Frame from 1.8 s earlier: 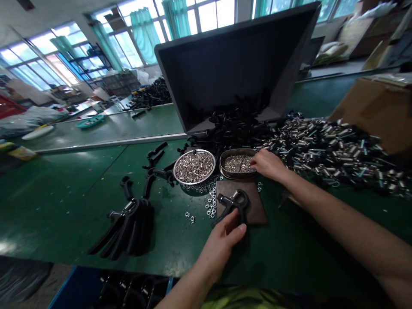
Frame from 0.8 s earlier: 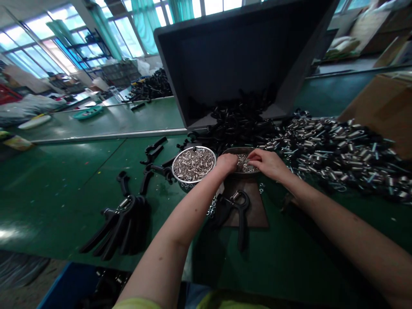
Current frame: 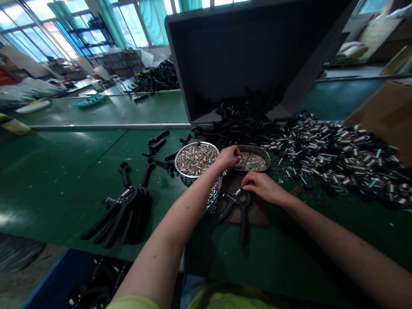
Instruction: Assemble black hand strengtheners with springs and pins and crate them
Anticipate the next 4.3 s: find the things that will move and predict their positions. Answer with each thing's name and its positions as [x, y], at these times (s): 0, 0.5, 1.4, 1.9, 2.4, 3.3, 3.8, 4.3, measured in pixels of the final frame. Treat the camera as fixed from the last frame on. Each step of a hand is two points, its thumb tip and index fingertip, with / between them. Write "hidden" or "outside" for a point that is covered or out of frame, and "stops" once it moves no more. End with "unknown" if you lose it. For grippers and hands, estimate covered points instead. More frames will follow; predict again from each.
wooden-handled hammer: [297, 192] [297, 192] [318, 215] [329, 226] [294, 210] [295, 229] hidden hidden
black hand strengthener: [236, 209] [236, 209] [238, 209] [241, 207] [241, 207] [239, 209] [216, 199] [122, 208]
left hand: [240, 158]/[241, 156] [236, 159]/[237, 160] [240, 203]/[239, 202] [240, 201]/[237, 200] [240, 201]/[237, 195] [232, 211]/[228, 209] [207, 201]/[204, 199] [108, 203]/[108, 211]
right hand: [243, 188]/[242, 189] [243, 187]/[241, 188] [282, 201]/[278, 199] [313, 214]/[313, 215] [275, 197]/[264, 189] [278, 215]/[266, 203] unknown

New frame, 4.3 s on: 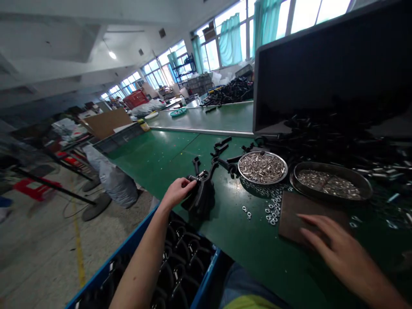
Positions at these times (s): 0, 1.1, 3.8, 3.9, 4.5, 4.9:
black hand strengthener: [198, 189] [206, 211] hidden hidden hidden hidden
black slotted strengthener handle: hidden hidden hidden [247, 204] [285, 208] [314, 211]
left hand: [195, 181]/[191, 187] [208, 224]/[210, 203] unknown

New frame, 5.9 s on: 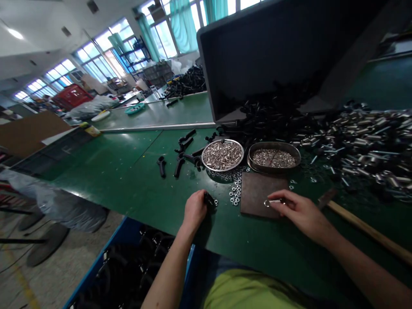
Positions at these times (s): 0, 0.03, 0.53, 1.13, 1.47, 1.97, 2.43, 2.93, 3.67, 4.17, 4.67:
black slotted strengthener handle: [208, 202] [208, 201] [235, 209] [251, 224] [256, 219] [257, 219] [258, 219] [254, 210] [252, 212] hidden hidden
steel coil spring: [273, 203] [272, 203] [258, 209] [262, 199] [267, 202] [265, 200] [264, 199] [263, 197] hidden hidden hidden
adjusting screw with black knob: hidden hidden hidden hidden hidden hidden hidden hidden [280, 185] [257, 201] [253, 200]
left hand: [204, 202]/[210, 200] [204, 202]/[210, 199] [254, 215]/[252, 208] [265, 211]/[258, 210] [278, 218]/[272, 214] unknown
right hand: [270, 203]/[268, 201] [268, 204]/[266, 202] [255, 212]/[255, 208] [263, 200]/[262, 194] [264, 203]/[261, 202] [304, 175]/[307, 177] [270, 208]/[264, 194] [311, 165]/[305, 163] [292, 184]/[285, 177] [257, 192]/[254, 197] [258, 199]/[254, 194]

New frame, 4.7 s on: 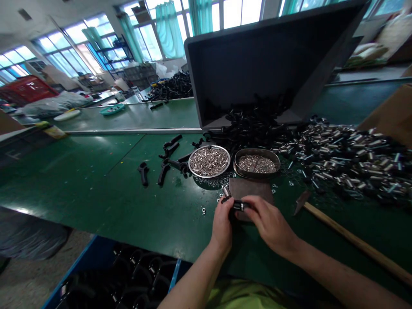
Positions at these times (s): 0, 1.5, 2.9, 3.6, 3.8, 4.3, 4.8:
wooden-handled hammer: [348, 235] [348, 235] [348, 235] [348, 235] [348, 235] [348, 235] [339, 226]
steel coil spring: hidden [244, 195] [246, 195] [234, 185] [239, 187] [249, 190] [254, 199]
adjusting screw with black knob: [241, 206] [245, 208] [244, 208] [227, 192] [230, 194] [241, 203] [251, 212]
right hand: [246, 205]/[242, 200] [240, 183]/[236, 187] [262, 165]/[260, 165] [252, 182]/[252, 181] [245, 195]/[246, 197] [255, 197]/[249, 197] [311, 214]/[317, 213]

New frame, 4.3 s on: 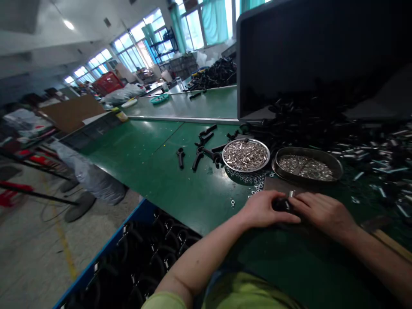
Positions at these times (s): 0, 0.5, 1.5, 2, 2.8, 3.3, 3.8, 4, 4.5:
wooden-handled hammer: [389, 242] outside [410, 265] outside stops
black slotted strengthener handle: [281, 205] [284, 215] [283, 213] [287, 213] [295, 236] [299, 247] [298, 232] [295, 239] [288, 240]
black hooked strengthener handle: [197, 160] [197, 160] [197, 160] [197, 160] [252, 198] [273, 210] [276, 217] [270, 218] [273, 210]
steel coil spring: [292, 195] [295, 206] [293, 205] [301, 196] [296, 197] [295, 203] [293, 214] [289, 212] [286, 205]
adjusting screw with black knob: [277, 208] [288, 221] [287, 219] [287, 215] [288, 208] hidden hidden hidden hidden
left hand: [301, 223]/[289, 199] [295, 234]/[284, 209] [295, 232]/[282, 209] [282, 198]/[279, 185] [273, 212]/[261, 202] [307, 236]/[291, 217] [300, 241]/[280, 190] [298, 239]/[275, 196] [289, 221]/[281, 193]
right hand: [298, 205]/[289, 203] [384, 248]/[397, 249] [358, 238]/[344, 219] [302, 211]/[294, 205] [302, 208]/[292, 206] [303, 222]/[291, 218] [286, 214]/[275, 216] [282, 215]/[281, 219] [284, 206]/[291, 213]

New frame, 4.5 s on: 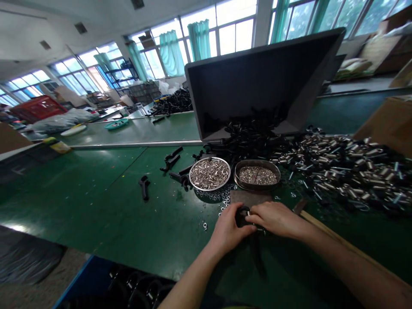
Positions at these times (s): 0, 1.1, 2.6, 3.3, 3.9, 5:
wooden-handled hammer: [341, 239] [341, 239] [303, 239] [356, 246] stops
black slotted strengthener handle: [256, 247] [256, 245] [255, 244] [230, 222] [234, 226] [233, 227]
black hooked strengthener handle: [239, 221] [234, 235] [236, 228] [250, 223] [254, 227] [253, 230]
steel coil spring: [248, 214] [247, 215] [248, 215] [244, 204] [237, 204] [239, 205]
adjusting screw with black knob: hidden [259, 227] [259, 227] [233, 208] hidden hidden
left hand: [253, 228]/[243, 203] [229, 205]/[227, 204] [239, 236]/[237, 218] [257, 235]/[249, 218] [242, 180]/[242, 180] [237, 183]/[240, 184]
right hand: [247, 215]/[254, 220] [246, 198]/[246, 202] [281, 229]/[264, 213] [292, 193]/[288, 193] [262, 178]/[264, 179] [248, 211]/[246, 214]

